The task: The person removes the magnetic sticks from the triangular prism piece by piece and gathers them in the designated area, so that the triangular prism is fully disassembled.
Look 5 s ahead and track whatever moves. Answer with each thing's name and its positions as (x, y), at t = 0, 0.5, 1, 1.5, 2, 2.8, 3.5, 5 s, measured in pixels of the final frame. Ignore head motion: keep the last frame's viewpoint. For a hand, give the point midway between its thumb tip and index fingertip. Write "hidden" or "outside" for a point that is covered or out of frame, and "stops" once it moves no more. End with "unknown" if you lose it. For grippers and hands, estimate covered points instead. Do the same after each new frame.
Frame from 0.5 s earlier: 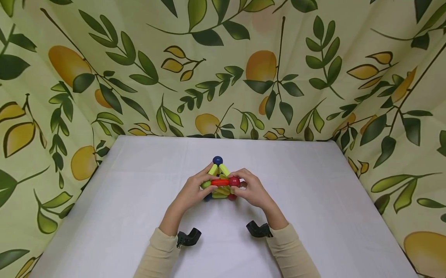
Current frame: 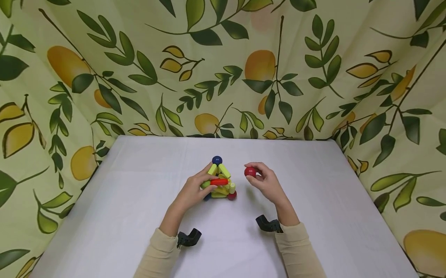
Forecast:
red magnetic ball: (250, 172) (261, 168) (258, 167) (258, 168) (275, 165) stops
short red magnetic stick: (219, 182) (219, 182) (219, 182) (219, 182) (219, 182) (219, 182) (219, 182) (267, 168)
right hand: (248, 173) (263, 168) (260, 168) (261, 168) (266, 166) (233, 180) (223, 185) (275, 167)

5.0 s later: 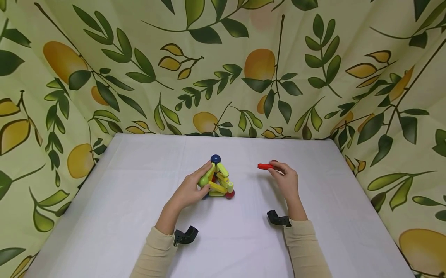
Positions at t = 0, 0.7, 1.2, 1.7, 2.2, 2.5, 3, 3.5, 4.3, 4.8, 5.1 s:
short red magnetic stick: (266, 167) (279, 175) stops
short light green magnetic stick: (222, 170) (222, 170) (222, 170) (222, 170) (222, 170) (222, 170) (223, 170) (223, 169) (245, 168) (276, 176) (277, 180)
right hand: (273, 166) (288, 174) (288, 174) (290, 169) (257, 169) (237, 173) (225, 174) (226, 173) (252, 171) (283, 178) (286, 181)

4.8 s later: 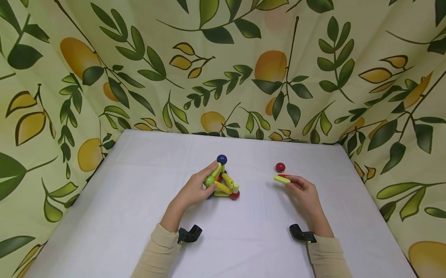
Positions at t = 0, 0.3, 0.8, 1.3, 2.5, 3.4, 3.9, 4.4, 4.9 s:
short light green magnetic stick: (236, 188) (236, 188) (236, 188) (236, 188) (236, 188) (235, 187) (240, 187) (245, 182) (277, 184)
right hand: (289, 181) (292, 185) (294, 184) (297, 183) (262, 185) (236, 188) (244, 187) (252, 181) (285, 184)

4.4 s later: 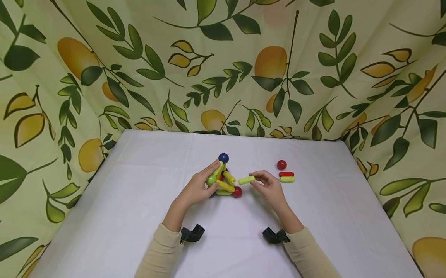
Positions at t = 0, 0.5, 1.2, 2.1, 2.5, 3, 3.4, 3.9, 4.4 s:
short light green magnetic stick: (247, 180) (278, 181) (288, 184) stops
long yellow magnetic stick: (229, 178) (229, 178) (229, 178) (229, 178) (229, 178) (229, 178) (229, 177) (233, 175) (243, 169)
right hand: (254, 179) (287, 182) (299, 184) (302, 180) (276, 181) (243, 180) (231, 181) (237, 178) (253, 170)

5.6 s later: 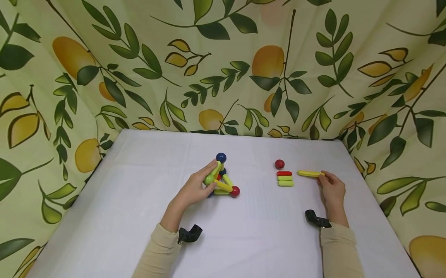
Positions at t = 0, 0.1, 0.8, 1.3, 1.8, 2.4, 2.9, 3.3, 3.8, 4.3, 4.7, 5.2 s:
dark blue magnetic ball: (221, 158) (221, 158) (221, 158) (220, 157) (233, 166) (236, 171) (238, 175) (241, 173) (248, 168) (258, 164) stops
right hand: (327, 174) (326, 174) (328, 174) (333, 174) (280, 167) (233, 172) (233, 177) (235, 174) (246, 167) (257, 162) stops

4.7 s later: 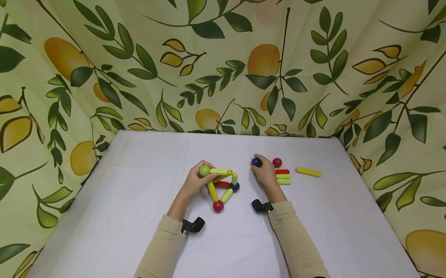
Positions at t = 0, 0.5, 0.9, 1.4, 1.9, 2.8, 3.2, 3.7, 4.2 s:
short light green magnetic stick: (235, 178) (235, 178) (235, 178) (235, 178) (235, 179) (270, 180) (285, 185) stops
right hand: (256, 161) (258, 161) (256, 162) (237, 176) (236, 179) (276, 182) (292, 186) (295, 188) (299, 182)

